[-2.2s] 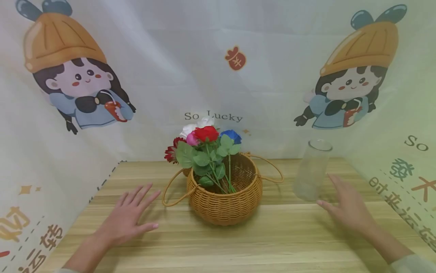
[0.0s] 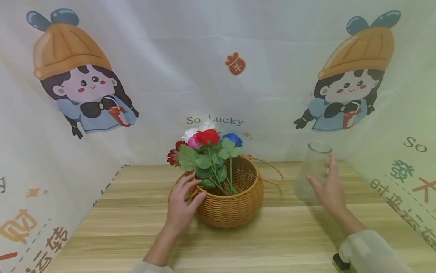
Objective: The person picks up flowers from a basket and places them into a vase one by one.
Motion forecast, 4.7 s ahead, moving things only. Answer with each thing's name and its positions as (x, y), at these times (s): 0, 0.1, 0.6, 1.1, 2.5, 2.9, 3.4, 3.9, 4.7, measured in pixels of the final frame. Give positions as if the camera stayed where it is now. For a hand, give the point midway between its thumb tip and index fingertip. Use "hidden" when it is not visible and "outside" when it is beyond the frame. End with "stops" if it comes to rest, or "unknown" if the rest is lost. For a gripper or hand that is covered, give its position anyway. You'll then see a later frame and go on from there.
clear glass vase: (312, 173) (312, 173) (311, 173) (305, 175) (299, 177) stops
right hand: (308, 163) (309, 162) (307, 162) (301, 165) (296, 168) (295, 170) (297, 172) (290, 165) (258, 158)

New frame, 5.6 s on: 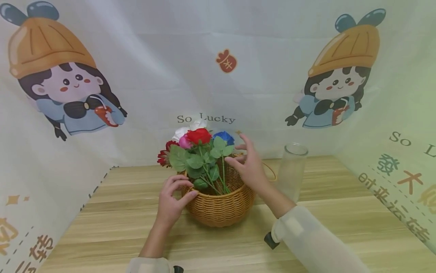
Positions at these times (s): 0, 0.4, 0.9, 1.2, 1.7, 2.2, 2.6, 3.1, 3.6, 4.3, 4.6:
blue rose: (223, 139) (223, 139) (223, 139) (224, 139) (223, 133) (221, 125) (217, 126) (225, 122) (239, 114) (255, 109) (269, 104)
right hand: (227, 144) (215, 152) (214, 158) (212, 161) (212, 160) (214, 159) (214, 157) (214, 158) (221, 151) (236, 146) (241, 141)

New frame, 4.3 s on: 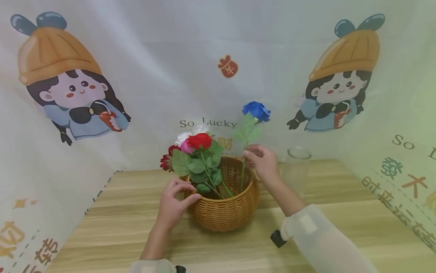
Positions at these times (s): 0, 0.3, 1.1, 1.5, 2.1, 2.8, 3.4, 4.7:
blue rose: (256, 112) (270, 107) (304, 82) (331, 71) (358, 60) (333, 91) (320, 102) (290, 127)
right hand: (238, 149) (243, 145) (263, 124) (282, 116) (301, 108) (296, 130) (296, 138) (296, 141)

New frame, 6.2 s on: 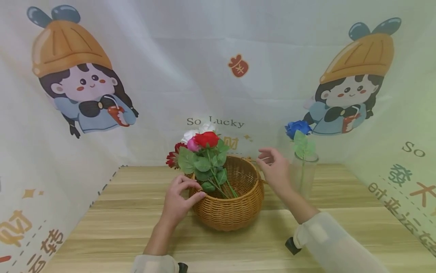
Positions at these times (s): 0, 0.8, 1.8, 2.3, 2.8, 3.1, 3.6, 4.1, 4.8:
bright red rose: (206, 140) (206, 140) (210, 140) (215, 136) (223, 125) (225, 124) (222, 125) (216, 130) (224, 124)
right hand: (250, 153) (219, 157) (210, 178) (214, 173) (219, 165) (221, 164) (222, 163) (219, 166) (221, 162)

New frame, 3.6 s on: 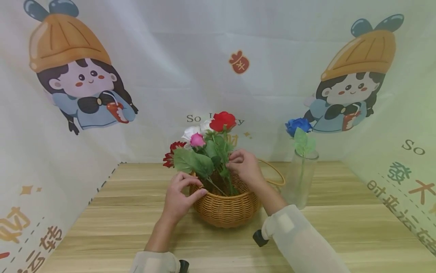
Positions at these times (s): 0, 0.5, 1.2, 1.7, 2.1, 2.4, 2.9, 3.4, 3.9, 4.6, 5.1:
bright red rose: (223, 122) (217, 127) (224, 121) (235, 111) (255, 98) (271, 91) (300, 79) (309, 77) (325, 71) (362, 49) (345, 78)
right hand: (222, 161) (219, 164) (221, 160) (226, 152) (237, 141) (246, 135) (263, 124) (273, 124) (287, 118) (311, 103) (307, 123)

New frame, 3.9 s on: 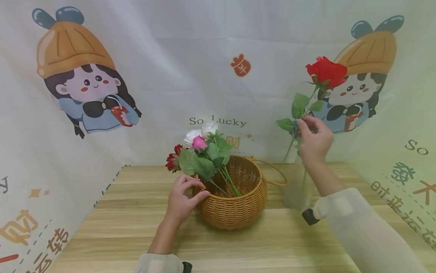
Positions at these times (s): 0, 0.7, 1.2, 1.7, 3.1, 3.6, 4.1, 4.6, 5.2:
bright red rose: (326, 73) (362, 50) (345, 80) (336, 100) (320, 129) stops
right hand: (289, 120) (313, 105) (308, 125) (302, 139) (293, 145) (273, 151) (253, 156) (240, 154) (221, 153)

